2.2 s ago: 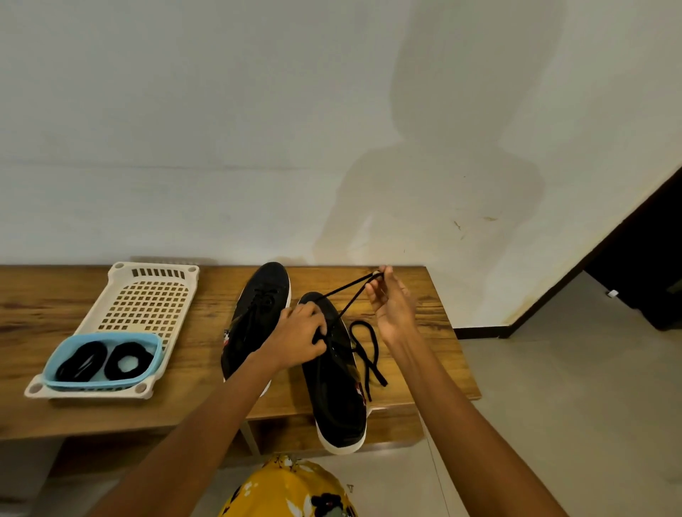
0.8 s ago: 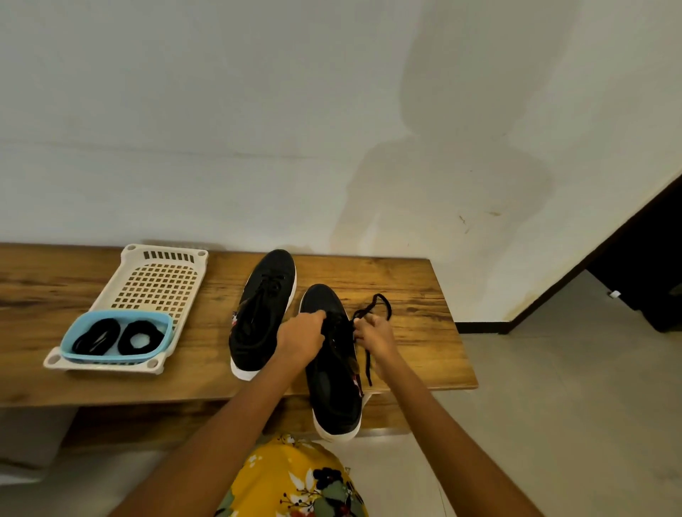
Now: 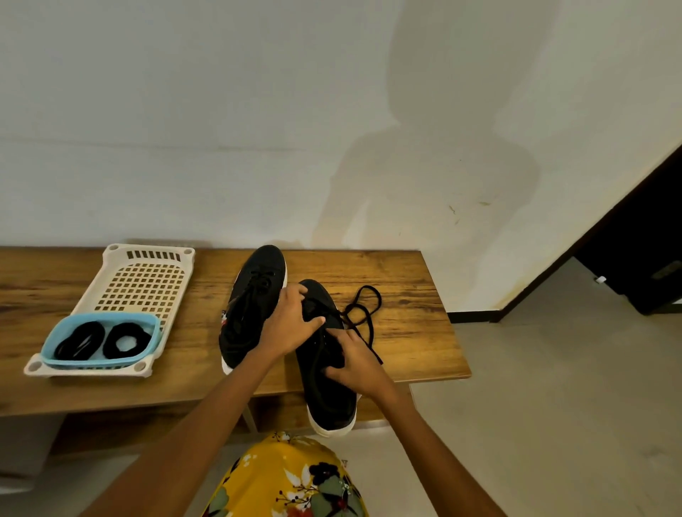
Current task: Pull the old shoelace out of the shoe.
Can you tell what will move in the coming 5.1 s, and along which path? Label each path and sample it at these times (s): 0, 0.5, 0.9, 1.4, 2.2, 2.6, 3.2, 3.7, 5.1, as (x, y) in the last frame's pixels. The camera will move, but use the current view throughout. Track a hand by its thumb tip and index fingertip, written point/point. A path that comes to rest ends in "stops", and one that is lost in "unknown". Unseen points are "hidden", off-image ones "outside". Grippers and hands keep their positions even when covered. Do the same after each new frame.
black shoelace: (361, 314) (358, 311) (347, 309) (334, 302) (323, 279) (320, 260) (354, 289) (358, 309) (344, 309)
left hand: (323, 317)/(306, 291) (313, 322)/(317, 309) (285, 291)/(289, 300) (324, 323)/(324, 317) (319, 299)/(332, 301) (302, 290)/(308, 290) (316, 318)/(299, 299) (317, 322)/(300, 299) (292, 272)/(300, 280)
right hand: (324, 366)/(328, 327) (345, 341)/(344, 331) (342, 340)/(332, 314) (320, 280)/(322, 293) (320, 264)/(321, 271) (326, 255)/(322, 254) (346, 251)/(347, 261) (327, 340)/(320, 309) (358, 309)/(358, 309)

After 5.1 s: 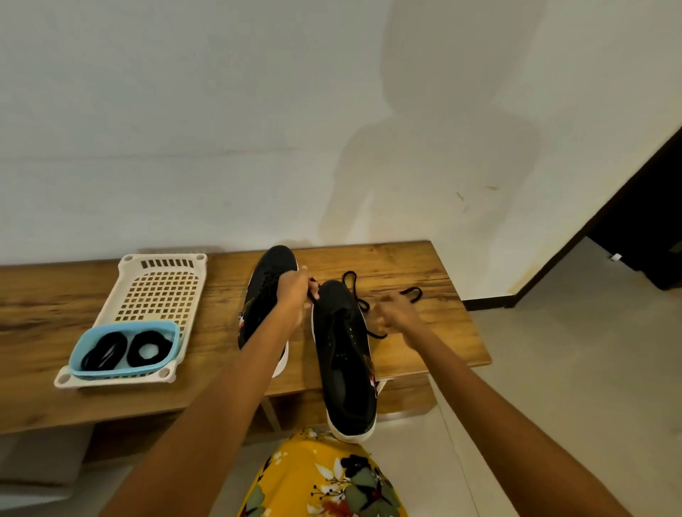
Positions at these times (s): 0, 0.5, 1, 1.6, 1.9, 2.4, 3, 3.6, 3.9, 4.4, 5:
black shoelace: (359, 304) (375, 303) (374, 302) (368, 303) (361, 286) (363, 282) (365, 296) (385, 298) (388, 306) (390, 312) (381, 315)
left hand: (305, 270)/(314, 278) (336, 323)/(337, 297) (342, 313)/(341, 310) (372, 275)/(373, 282) (336, 282)/(343, 311) (338, 293)/(342, 301) (339, 322)/(334, 316) (325, 318)/(332, 312) (324, 294)/(318, 307) (333, 312)/(334, 314) (317, 298)/(324, 307)
right hand: (373, 303)/(373, 303) (346, 310)/(344, 306) (367, 304)/(357, 313) (329, 317)/(332, 321) (340, 285)/(343, 302) (353, 284)/(349, 282) (349, 300)/(341, 306) (401, 256)/(393, 262) (361, 301)/(370, 314) (332, 291)/(337, 303) (334, 291)/(332, 288)

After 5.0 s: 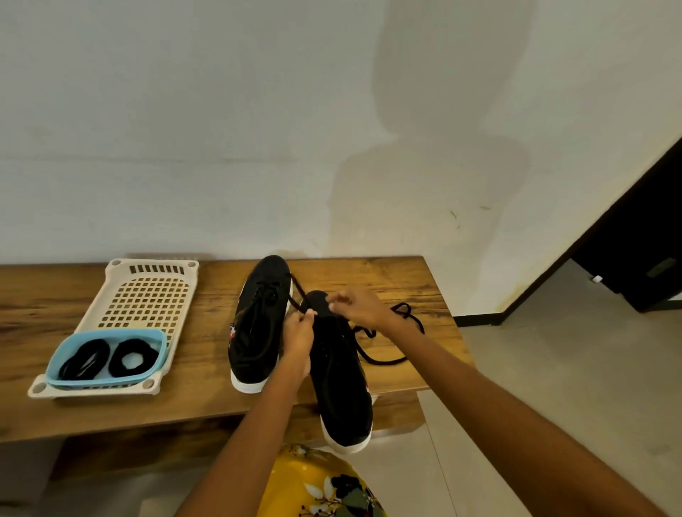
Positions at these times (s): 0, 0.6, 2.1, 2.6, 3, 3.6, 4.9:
black shoelace: (375, 329) (340, 308) (381, 332) (382, 333) (380, 333) (375, 327) (370, 320)
left hand: (310, 310)/(317, 320) (342, 320)/(344, 324) (312, 330)/(306, 309) (315, 332)/(315, 317) (327, 316)/(321, 317) (335, 300)/(325, 322) (391, 260)/(390, 263)
right hand: (329, 304)/(326, 300) (297, 222)/(297, 229) (335, 309)/(337, 298) (344, 303)/(348, 302) (357, 303)/(347, 313) (330, 321)/(323, 330) (314, 323)/(310, 327)

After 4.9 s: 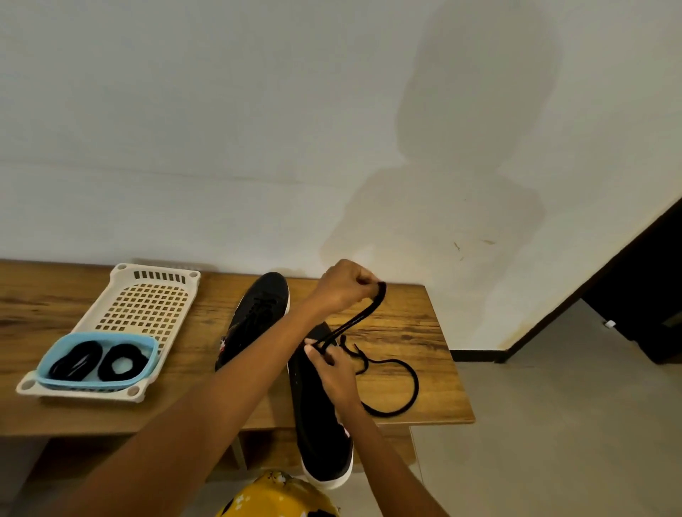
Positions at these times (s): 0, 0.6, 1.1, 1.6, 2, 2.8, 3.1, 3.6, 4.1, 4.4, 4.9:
black shoelace: (359, 346) (357, 347) (372, 346) (368, 349) (370, 348) (377, 348) (392, 323) (374, 353) (393, 311) (413, 296) (375, 361)
left hand: (385, 288)/(384, 290) (312, 352)/(310, 343) (325, 342)/(314, 339) (329, 337)/(317, 331) (323, 347)/(320, 335) (325, 343)/(321, 329) (322, 346)/(318, 333) (322, 345)/(318, 333) (320, 347)/(317, 332) (320, 343)/(317, 333) (329, 345)/(335, 328)
right hand: (304, 345)/(300, 348) (356, 308)/(352, 312) (384, 298)/(378, 300) (339, 348)/(333, 336) (382, 294)/(386, 296) (331, 343)/(333, 340) (401, 278)/(399, 282) (326, 344)/(328, 333) (395, 261)/(391, 268) (415, 245)/(412, 259) (353, 401)/(358, 369)

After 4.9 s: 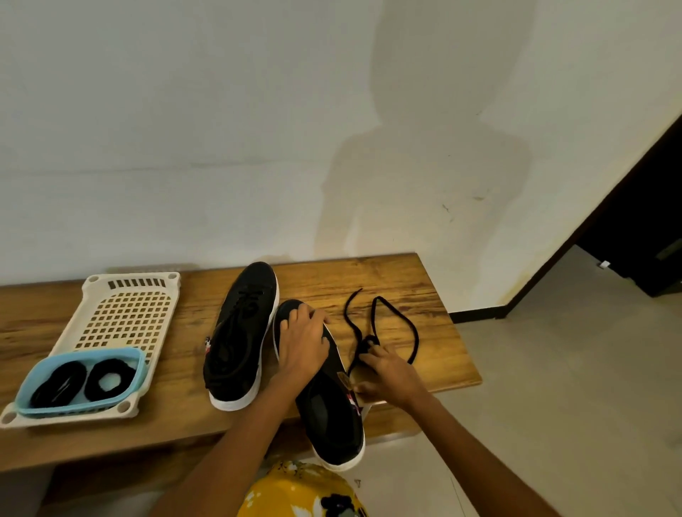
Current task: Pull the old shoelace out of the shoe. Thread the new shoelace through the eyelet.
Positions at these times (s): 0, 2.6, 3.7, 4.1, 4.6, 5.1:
black sneaker with white sole: (322, 385) (312, 340) (317, 326) (319, 321) stops
black sneaker with white sole: (240, 336) (240, 336) (240, 336) (240, 336) (243, 329) (259, 371)
black shoelace: (374, 338) hidden (418, 335) stops
black shoelace: (247, 303) (247, 303) (247, 303) (247, 303) (247, 303) (259, 340)

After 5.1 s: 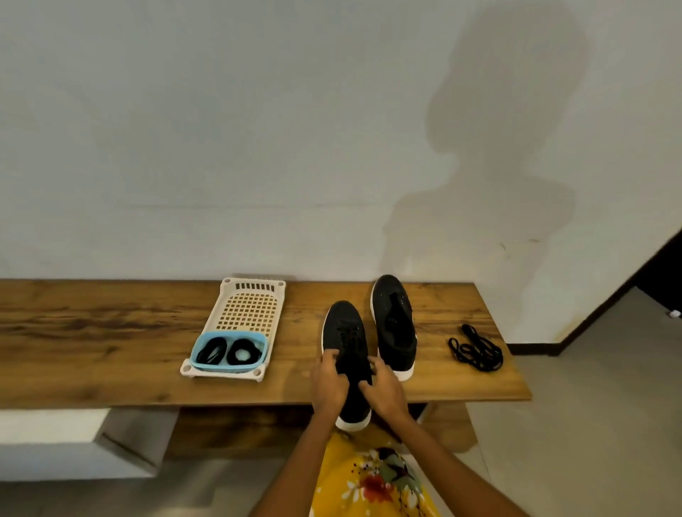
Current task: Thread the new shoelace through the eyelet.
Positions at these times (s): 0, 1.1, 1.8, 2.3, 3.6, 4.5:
black shoelace: (348, 339) (360, 289) (351, 337) (380, 301) (315, 280) (378, 306)
left hand: (340, 376)/(339, 354) (347, 269)/(358, 273) (340, 358)/(332, 335) (353, 355)/(352, 342) (321, 258)/(321, 262) (334, 346)/(334, 333)
right hand: (362, 380)/(368, 356) (354, 340)/(355, 346) (356, 330)/(351, 328) (393, 233)/(390, 231) (357, 364)/(358, 344) (387, 262)/(391, 275)

